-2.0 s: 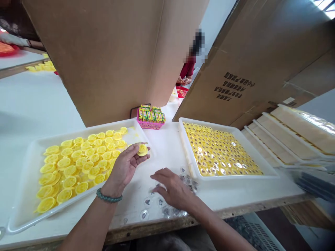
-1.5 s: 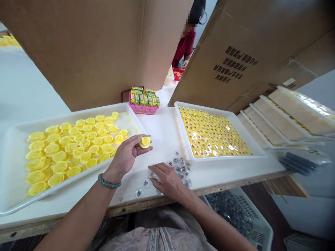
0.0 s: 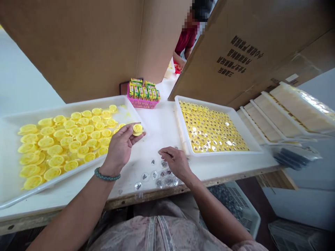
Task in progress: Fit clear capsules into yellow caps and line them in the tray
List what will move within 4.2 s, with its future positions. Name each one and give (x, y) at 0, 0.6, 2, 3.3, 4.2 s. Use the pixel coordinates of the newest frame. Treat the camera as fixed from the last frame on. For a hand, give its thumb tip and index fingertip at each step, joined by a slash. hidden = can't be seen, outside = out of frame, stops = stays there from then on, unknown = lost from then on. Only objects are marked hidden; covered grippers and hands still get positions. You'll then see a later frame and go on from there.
yellow plastic cap: (138, 129) (132, 128) (146, 139) (155, 144) (157, 147)
clear capsule: hidden hidden (155, 157) (161, 143) (158, 146)
left hand: (135, 128)/(138, 126) (130, 125)/(132, 125) (145, 135)/(148, 135) (154, 140)/(158, 140) (164, 151)/(166, 142)
right hand: (161, 153)/(158, 154) (144, 142)/(144, 145) (155, 158)/(154, 157) (163, 147)/(161, 141) (162, 147)/(158, 145)

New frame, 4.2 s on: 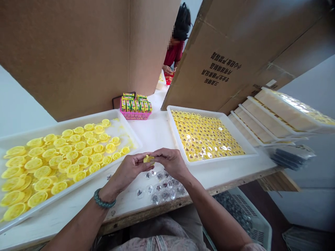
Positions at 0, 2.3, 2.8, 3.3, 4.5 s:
yellow plastic cap: (149, 159) (214, 114) hidden hidden hidden
right hand: (154, 158)/(150, 157) (210, 110)/(209, 115) unknown

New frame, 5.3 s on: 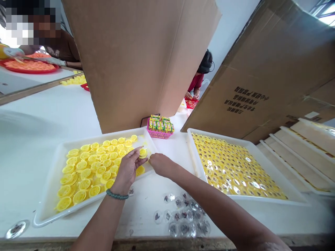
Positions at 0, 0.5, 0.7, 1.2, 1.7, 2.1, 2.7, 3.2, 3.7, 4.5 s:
yellow plastic cap: (143, 152) (142, 149) (140, 149) (145, 153) (148, 154) (152, 151) (154, 157) (158, 165) (161, 171) (166, 171)
clear capsule: hidden hidden hidden hidden hidden hidden (172, 186) (176, 177) (174, 175) (170, 170)
left hand: (141, 150)/(143, 146) (141, 148)/(139, 144) (138, 149)/(137, 144) (143, 152)/(143, 149) (149, 154)/(148, 151) (157, 154)/(156, 149) (161, 159)/(159, 154) (164, 166)/(163, 160) (169, 170)/(168, 164) (168, 169)/(169, 165)
right hand: (154, 162)/(153, 165) (151, 167)/(149, 165) (151, 167)/(149, 165) (147, 149)/(145, 150) (162, 155)/(157, 155) (169, 205)/(168, 202) (173, 184)/(171, 181) (177, 176)/(176, 169) (178, 175)/(179, 167) (173, 170)/(172, 169)

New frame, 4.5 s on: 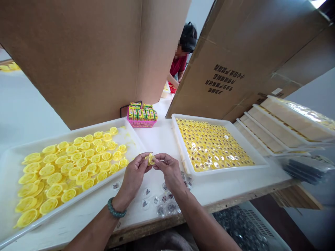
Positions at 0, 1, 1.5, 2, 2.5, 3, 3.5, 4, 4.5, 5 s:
yellow plastic cap: (151, 160) (154, 160) (198, 126) hidden hidden hidden hidden hidden hidden hidden
yellow plastic cap: (113, 130) (113, 130) (113, 130) (113, 130) (113, 130) (117, 134) (116, 137) (127, 141) (127, 143) (133, 151)
left hand: (149, 158)/(152, 154) (157, 164)/(153, 158) (153, 156)/(150, 153) (155, 158)/(155, 156) (138, 153)/(142, 153) (129, 148)/(137, 151) (109, 140)/(109, 133) (125, 141)/(125, 135) (123, 142)/(126, 137) (134, 149)/(134, 147)
right hand: (154, 159)/(154, 158) (154, 165)/(155, 162) (198, 119)/(198, 125) unknown

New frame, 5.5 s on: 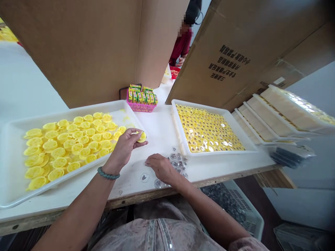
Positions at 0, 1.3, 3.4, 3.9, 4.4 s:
yellow plastic cap: (141, 137) (153, 142) hidden hidden hidden
clear capsule: (148, 163) (155, 141) hidden hidden hidden
left hand: (143, 132)/(142, 133) (152, 139)/(155, 135) unknown
right hand: (149, 164)/(145, 165) (157, 142)/(155, 139) unknown

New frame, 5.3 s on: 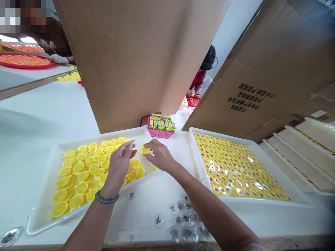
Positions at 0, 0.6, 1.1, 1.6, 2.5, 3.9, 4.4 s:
yellow plastic cap: (146, 150) (158, 164) (161, 170) (168, 178) (172, 183) (211, 155) hidden
clear capsule: (159, 220) (159, 220) (160, 216) (183, 195) (176, 185) (216, 156) hidden
left hand: (135, 145)/(135, 142) (157, 164)/(160, 157) (163, 170)/(164, 165) (172, 179)/(171, 172) (180, 190)/(182, 180) unknown
right hand: (145, 155)/(142, 147) (163, 171)/(162, 159) (163, 228)/(160, 227) (184, 197)/(185, 189) (179, 187)/(177, 181) (222, 154)/(216, 155) unknown

